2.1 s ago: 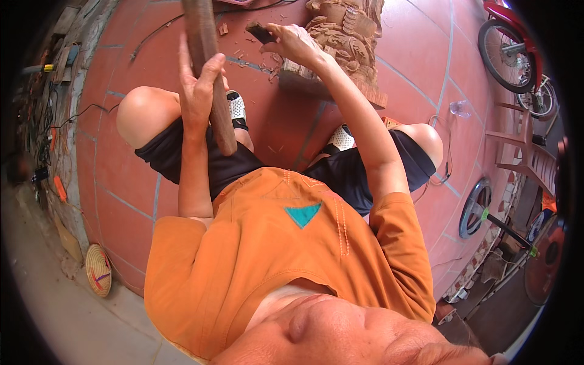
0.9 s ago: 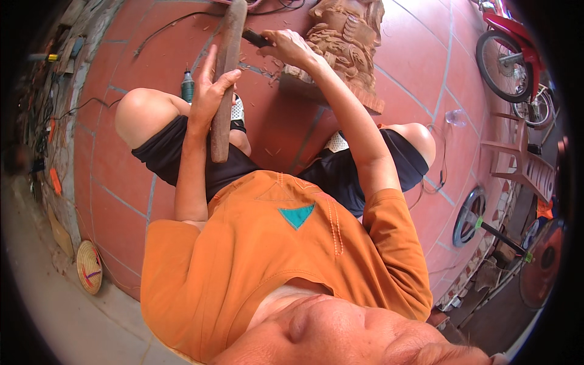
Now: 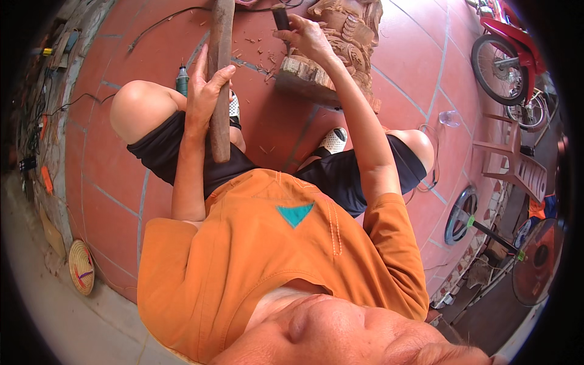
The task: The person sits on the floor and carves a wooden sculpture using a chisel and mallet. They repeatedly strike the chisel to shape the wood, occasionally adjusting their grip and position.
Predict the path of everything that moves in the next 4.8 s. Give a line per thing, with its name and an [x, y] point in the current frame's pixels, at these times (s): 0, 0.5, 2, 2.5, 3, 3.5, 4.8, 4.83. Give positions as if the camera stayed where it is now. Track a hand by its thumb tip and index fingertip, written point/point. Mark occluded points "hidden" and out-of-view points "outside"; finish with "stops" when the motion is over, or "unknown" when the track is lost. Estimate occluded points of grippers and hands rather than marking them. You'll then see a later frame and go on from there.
long wooden mallet stick: [220, 66] [221, 69] [205, 56] [187, 47] [197, 38] [206, 49] stops
dark metal chisel: [286, 29] [276, 35] [270, 38] stops
left hand: [233, 66]/[208, 44] [235, 68]/[211, 47] [222, 40]/[193, 22] [198, 16]/[195, 24] [216, 13]/[208, 19] [223, 25]/[219, 31] stops
right hand: [272, 35]/[280, 22] [263, 43]/[272, 30] [257, 47]/[264, 32] [259, 47]/[264, 33] [260, 47]/[265, 34] [261, 48]/[265, 34] stops

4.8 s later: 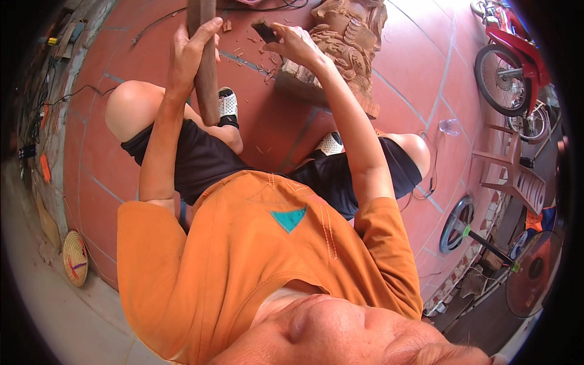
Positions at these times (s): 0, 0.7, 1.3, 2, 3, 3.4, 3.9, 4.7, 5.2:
long wooden mallet stick: [203, 42] [214, 57] [216, 60] [219, 63] [217, 63] [213, 61] [215, 59] [216, 66] [218, 60]
dark metal chisel: [274, 39] [290, 32] [281, 38] [278, 39] [276, 40] [273, 42] [272, 43] [282, 44] [278, 46]
left hand: [224, 24]/[220, 27] [233, 35]/[231, 41] [236, 39]/[234, 40] [239, 43]/[237, 41] [237, 43]/[235, 41] [233, 42]/[226, 44] [232, 39]/[225, 43] [235, 45]/[230, 45] [238, 47]/[232, 40]
right hand: [263, 49]/[268, 30] [281, 39]/[286, 28] [269, 47]/[278, 29] [267, 48]/[275, 32] [266, 48]/[274, 32] [264, 52]/[270, 29] [264, 52]/[268, 33] [273, 52]/[279, 35] [269, 54]/[275, 35]

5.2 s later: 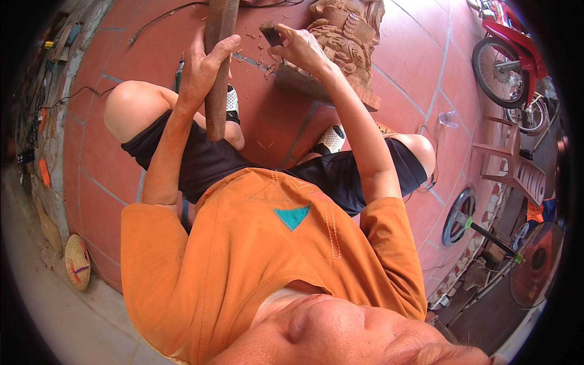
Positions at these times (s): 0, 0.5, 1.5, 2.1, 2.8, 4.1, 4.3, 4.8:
long wooden mallet stick: [218, 57] [221, 58] [290, 11] [287, 35] [289, 16] [281, 37] [284, 25] [294, 19]
dark metal chisel: [277, 43] [293, 41] [321, 64] [316, 62] [327, 65] [313, 59] [324, 64] [318, 59]
left hand: [239, 43]/[232, 36] [245, 40]/[243, 32] [303, 28]/outside [300, 52]/[334, 20] [314, 40]/outside [292, 50]/[322, 22] [296, 41]/[321, 6] [312, 41]/outside
right hand: [269, 51]/[274, 31] [285, 48]/[291, 31] [307, 63]/[316, 56] [301, 61]/[308, 56] [317, 59]/[325, 56] [299, 57]/[308, 54] [311, 59]/[317, 55] [303, 57]/[313, 51]

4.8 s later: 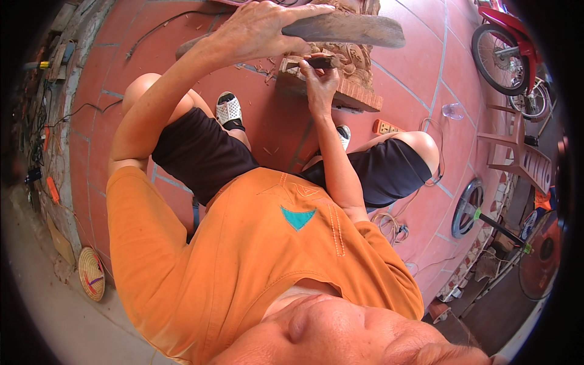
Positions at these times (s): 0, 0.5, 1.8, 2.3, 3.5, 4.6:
long wooden mallet stick: [287, 27] [275, 45] [280, 31] [273, 39] [290, 32] [284, 29]
dark metal chisel: [317, 63] [311, 61] [316, 58] [311, 55] [321, 57] [311, 52]
left hand: [308, 49]/[327, 3] [293, 60]/[320, 27] [302, 50]/[320, 7] [295, 54]/[318, 20] [314, 53]/[332, 8] [302, 48]/[328, 5]
right hand: [301, 61]/[310, 55] [296, 58]/[306, 57] [304, 55]/[313, 51] [297, 51]/[307, 49] [309, 54]/[317, 50] [294, 47]/[304, 46]

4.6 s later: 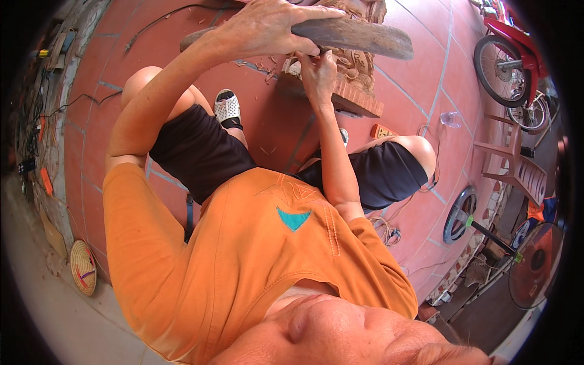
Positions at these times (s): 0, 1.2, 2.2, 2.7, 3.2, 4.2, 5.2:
long wooden mallet stick: [292, 31] [274, 36] [282, 25] [277, 28] [286, 21] [279, 21] [287, 32]
left hand: [309, 52]/[339, 9] [290, 47]/[315, 12] [303, 45]/[322, 1] [295, 43]/[313, 3] [308, 47]/[325, 0] [295, 40]/outside [303, 56]/[329, 13]
right hand: [298, 49]/[309, 47] [297, 50]/[309, 48] [299, 50]/[310, 47] [313, 52]/[320, 49] [300, 52]/[309, 48] [310, 60]/[318, 55] [299, 58]/[310, 53]

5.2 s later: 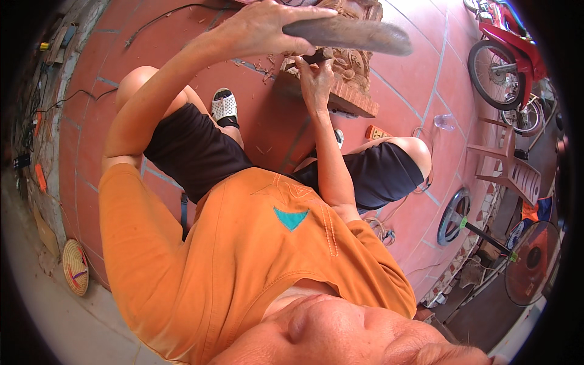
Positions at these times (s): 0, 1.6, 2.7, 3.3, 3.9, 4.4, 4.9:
long wooden mallet stick: [288, 30] [275, 33] [224, 69] [229, 69] [214, 65] [222, 70] [224, 69]
dark metal chisel: [313, 58] [321, 68] [278, 38] [272, 46] [289, 39] [287, 37] [283, 37]
left hand: [303, 54]/[329, 14] [288, 45]/[313, 12] [242, 62]/[231, 36] [246, 67]/[226, 36] [236, 62]/[217, 33] [243, 65]/[222, 34] [244, 66]/[221, 34]
right hand: [297, 58]/[307, 53] [311, 65]/[317, 62] [264, 49]/[275, 26] [260, 55]/[264, 32] [281, 47]/[286, 31] [277, 44]/[284, 31] [272, 44]/[281, 27]

